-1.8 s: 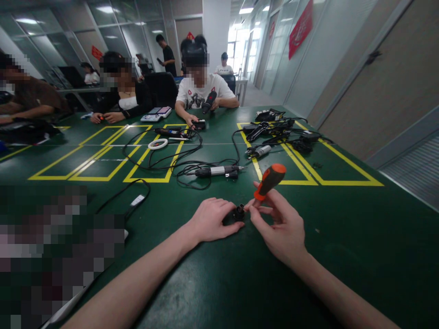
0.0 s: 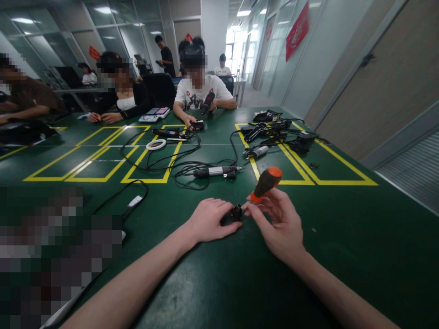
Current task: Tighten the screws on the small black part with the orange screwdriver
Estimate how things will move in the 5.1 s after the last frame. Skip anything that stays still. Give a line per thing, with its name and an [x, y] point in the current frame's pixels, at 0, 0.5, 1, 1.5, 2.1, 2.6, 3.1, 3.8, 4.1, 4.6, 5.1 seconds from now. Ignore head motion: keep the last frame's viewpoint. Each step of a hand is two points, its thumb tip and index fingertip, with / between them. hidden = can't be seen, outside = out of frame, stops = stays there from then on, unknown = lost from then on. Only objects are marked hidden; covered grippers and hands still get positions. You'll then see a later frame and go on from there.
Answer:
orange and black screwdriver: [262, 187] [264, 185] [259, 185] [266, 188] [258, 187] [271, 194] [261, 185] [266, 186] [266, 188] [261, 187] [261, 188]
right hand: [249, 206]/[252, 190] [250, 206]/[255, 188] [247, 208]/[254, 191] [246, 206]/[245, 192] [247, 207]/[249, 190] [249, 205]/[243, 204] [249, 205]/[251, 191] [251, 205]/[252, 191] [249, 204]/[249, 195] [249, 206]/[250, 192] [248, 205]/[253, 194]

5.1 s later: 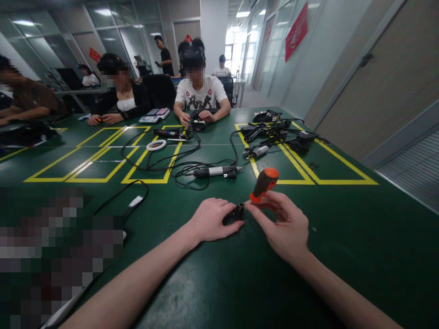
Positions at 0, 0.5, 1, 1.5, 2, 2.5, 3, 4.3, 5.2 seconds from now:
orange and black screwdriver: [261, 187] [269, 187] [262, 190] [268, 192] [263, 186] [264, 188] [263, 187] [268, 189] [281, 192]

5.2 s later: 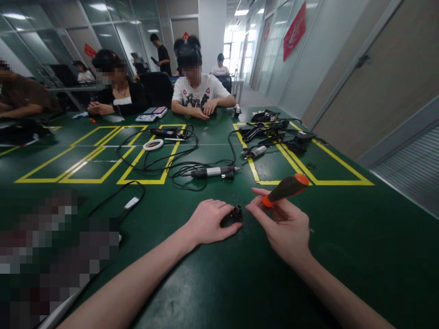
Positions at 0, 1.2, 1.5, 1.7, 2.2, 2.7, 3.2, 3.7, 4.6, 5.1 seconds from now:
orange and black screwdriver: [279, 194] [258, 189] [258, 191] [257, 192] [262, 192] [272, 189] [264, 194] [258, 191] stops
left hand: [239, 226]/[230, 219] [240, 225]/[230, 218] [238, 224]/[231, 218] [238, 224]/[231, 218] [239, 225]/[232, 218] [238, 223]/[240, 207] [237, 230]/[236, 212] [232, 221]/[235, 212] [238, 230]/[241, 221] [239, 230]/[235, 214]
right hand: [248, 205]/[250, 192] [247, 205]/[251, 194] [247, 208]/[252, 193] [247, 206]/[254, 195] [246, 207]/[253, 198] [253, 204]/[246, 191] [247, 208]/[247, 209] [247, 209]/[249, 200] [246, 208]/[244, 207] [246, 206]/[243, 208]

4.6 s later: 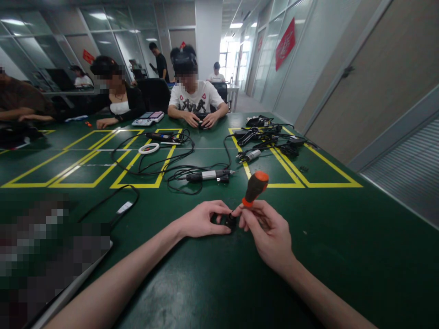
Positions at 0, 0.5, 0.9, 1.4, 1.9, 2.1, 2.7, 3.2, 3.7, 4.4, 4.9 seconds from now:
orange and black screwdriver: [252, 191] [251, 193] [252, 191] [247, 195] [256, 196] [251, 200] [253, 196] [256, 190] [246, 187] [241, 198] [246, 195]
left hand: [233, 234]/[236, 225] [234, 234]/[230, 218] [233, 231]/[231, 217] [233, 231]/[230, 216] [232, 231]/[229, 218] [232, 230]/[229, 220] [231, 224]/[237, 211] [232, 226]/[238, 208] [232, 226]/[235, 215] [235, 230]/[234, 218] [235, 230]/[229, 219]
right hand: [240, 211]/[239, 210] [241, 210]/[238, 211] [240, 207]/[239, 211] [238, 209]/[234, 215] [240, 208]/[234, 218] [241, 211]/[231, 221] [243, 209]/[234, 220] [243, 206]/[230, 212] [237, 206]/[234, 203] [234, 212]/[233, 215] [238, 210]/[236, 212]

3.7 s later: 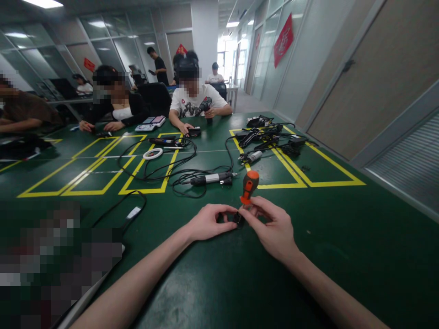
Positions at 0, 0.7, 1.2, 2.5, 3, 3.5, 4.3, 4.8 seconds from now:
orange and black screwdriver: [249, 190] [245, 201] [249, 198] [253, 194] [261, 199] [256, 192] [259, 191] [258, 196]
right hand: [241, 209]/[239, 206] [238, 215]/[238, 217] [242, 213]/[241, 214] [244, 209]/[241, 210] [246, 211]/[248, 200] [250, 208]/[252, 189] [250, 207]/[248, 193] [247, 210]/[246, 203]

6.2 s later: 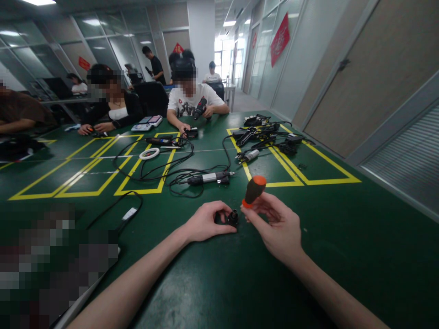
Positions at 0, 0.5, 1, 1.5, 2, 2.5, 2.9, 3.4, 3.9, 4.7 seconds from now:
orange and black screwdriver: [251, 195] [253, 192] [258, 194] [259, 195] [261, 194] [260, 195] [259, 195] [257, 194] [256, 193] [259, 194]
right hand: [243, 210]/[244, 196] [244, 209]/[245, 197] [243, 209]/[241, 199] [243, 208]/[242, 199] [244, 209]/[245, 198] [244, 209]/[246, 198] [244, 208]/[246, 198] [242, 209]/[245, 206] [242, 211]/[243, 199] [245, 208]/[244, 197]

